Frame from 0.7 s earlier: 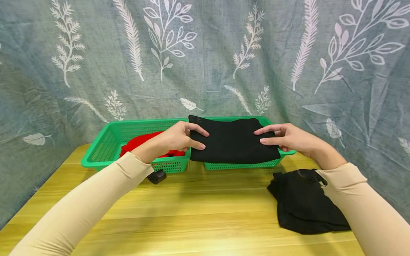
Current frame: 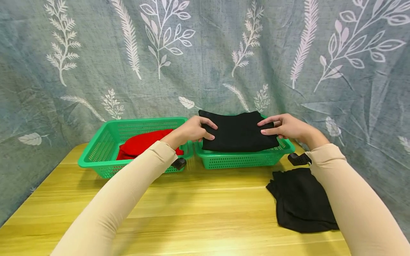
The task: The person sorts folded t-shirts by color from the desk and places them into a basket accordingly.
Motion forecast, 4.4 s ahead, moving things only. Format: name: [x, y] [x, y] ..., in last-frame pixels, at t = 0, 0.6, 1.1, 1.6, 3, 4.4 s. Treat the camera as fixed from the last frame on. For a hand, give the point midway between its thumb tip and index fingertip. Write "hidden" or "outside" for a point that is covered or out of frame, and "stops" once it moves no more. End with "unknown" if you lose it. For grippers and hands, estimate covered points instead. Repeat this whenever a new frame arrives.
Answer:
black t-shirt folded into a rectangle: [238, 132] [239, 134] [238, 135] [230, 145] stops
left hand: [221, 134] [224, 135] [224, 137] [220, 135] [250, 170] [261, 202]
right hand: [263, 128] [261, 129] [260, 132] [263, 129] [291, 147] [317, 186]

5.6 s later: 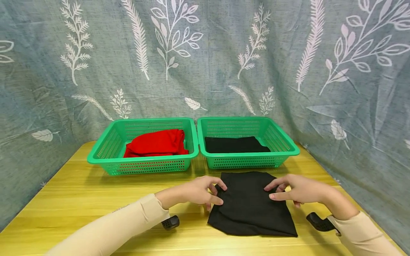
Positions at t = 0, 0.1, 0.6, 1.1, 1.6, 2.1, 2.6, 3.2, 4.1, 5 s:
black t-shirt folded into a rough square: [249, 203] [243, 203] [228, 202] [229, 202] [230, 202] [230, 202] [230, 202] [234, 198] [240, 184] [244, 153]
left hand: [229, 194] [224, 194] [204, 192] [211, 190] [215, 193] [218, 193] [222, 194] [223, 190] [227, 175] [230, 147]
right hand: [270, 192] [266, 192] [259, 192] [263, 189] [253, 191] [248, 191] [247, 192] [253, 189] [262, 175] [265, 146]

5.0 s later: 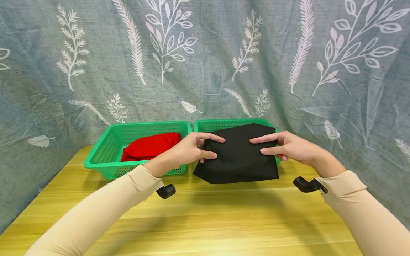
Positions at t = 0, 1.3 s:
black t-shirt folded into a rough square: [238, 154] [239, 133]
left hand: [225, 148] [229, 129]
right hand: [259, 147] [256, 126]

